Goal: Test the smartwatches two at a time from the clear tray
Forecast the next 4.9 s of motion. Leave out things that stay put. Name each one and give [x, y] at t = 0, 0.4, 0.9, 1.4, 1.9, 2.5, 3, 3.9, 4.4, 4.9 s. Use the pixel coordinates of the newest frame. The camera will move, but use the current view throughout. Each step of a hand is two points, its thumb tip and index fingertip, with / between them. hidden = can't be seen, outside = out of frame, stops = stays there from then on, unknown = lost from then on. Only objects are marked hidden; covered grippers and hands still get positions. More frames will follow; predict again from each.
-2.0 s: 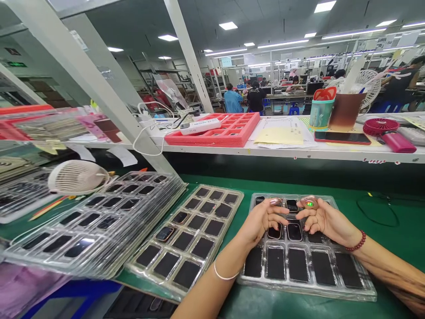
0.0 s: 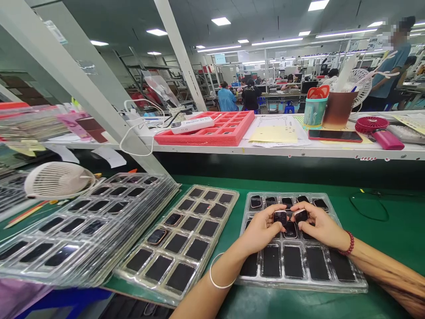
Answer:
black-screen smartwatch: [280, 217] [280, 217] [279, 219] [280, 218] [278, 218] [295, 301] [288, 316] [275, 211] [273, 209] [278, 213]
black-screen smartwatch: [301, 215] [302, 216] [302, 218] [302, 218] [301, 218] [301, 218] [302, 217] [297, 211] [294, 207] [297, 213]
left hand: [282, 227]/[288, 208] [281, 229]/[288, 209] [284, 223]/[287, 216] [281, 225]/[287, 212] [280, 229]/[286, 211] outside/[297, 287] outside/[286, 256] [275, 221]/[279, 203] [277, 217]/[280, 202] [281, 219]/[285, 207]
right hand: [299, 225]/[291, 212] [299, 223]/[292, 213] [298, 222]/[291, 216] [298, 225]/[291, 217] [299, 227]/[291, 215] [297, 226]/[290, 214] [307, 207]/[292, 206] unknown

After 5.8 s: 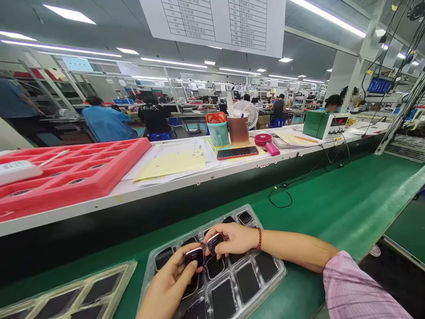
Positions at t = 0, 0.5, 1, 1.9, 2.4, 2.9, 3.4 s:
black-screen smartwatch: [215, 242] [216, 243] [216, 246] [209, 249] [211, 249] [213, 249] [210, 243]

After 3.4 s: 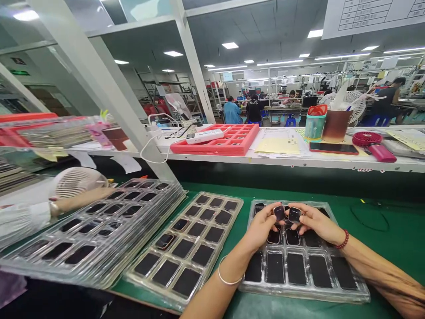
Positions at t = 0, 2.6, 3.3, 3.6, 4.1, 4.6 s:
black-screen smartwatch: [279, 213] [316, 238] stops
black-screen smartwatch: [294, 214] [336, 240] stops
left hand: [280, 216]/[281, 205] outside/[196, 287] [193, 303]/[197, 280] [194, 302]/[197, 279] [195, 311]/[197, 284] [193, 316]/[195, 288]
right hand: [297, 217]/[289, 206] outside outside outside/[369, 310] outside outside/[364, 312]

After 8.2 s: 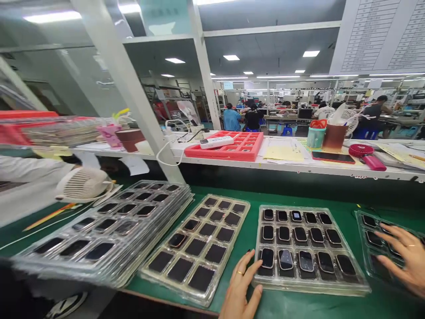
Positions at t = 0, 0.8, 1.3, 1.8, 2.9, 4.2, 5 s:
black-screen smartwatch: [268, 214] [268, 214] [268, 214] [268, 214] [273, 217] [279, 208] [280, 208]
black-screen smartwatch: [282, 215] [282, 215] [282, 215] [282, 215] [285, 211] [291, 210] [291, 210]
left hand: [258, 286]/[262, 264] [237, 269]/[247, 257] [229, 247]/[234, 231] [222, 249]/[229, 234] [279, 218]/[279, 216] [275, 217]/[284, 203] [276, 216]/[284, 203]
right hand: [370, 253]/[361, 234] [288, 211]/[285, 210] unknown

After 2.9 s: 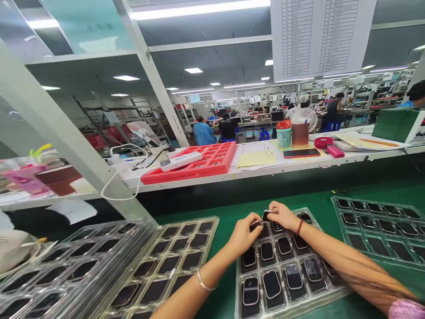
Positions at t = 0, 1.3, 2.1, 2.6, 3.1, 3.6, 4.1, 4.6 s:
black-screen smartwatch: [255, 226] [261, 215] [262, 214] [262, 214] [262, 215] [262, 215] [261, 213] [260, 212]
left hand: [261, 226]/[261, 223] [258, 225]/[264, 208] [259, 224]/[265, 208] [259, 224]/[265, 207] [258, 225]/[265, 208] [258, 226]/[265, 210] [259, 223]/[263, 208] [260, 221]/[263, 207]
right hand: [266, 218]/[269, 214] [275, 218]/[268, 211] stops

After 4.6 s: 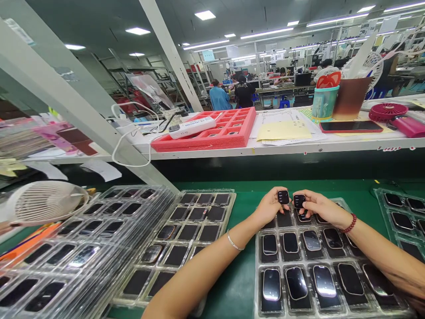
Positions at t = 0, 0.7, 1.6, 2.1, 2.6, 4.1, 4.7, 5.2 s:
left hand: [283, 207]/[287, 191] [282, 211]/[289, 194] [282, 211]/[289, 193] [282, 211]/[290, 193] [288, 197]/[292, 197] [290, 206]/[294, 200] [292, 209]/[293, 199] [289, 207]/[292, 199]

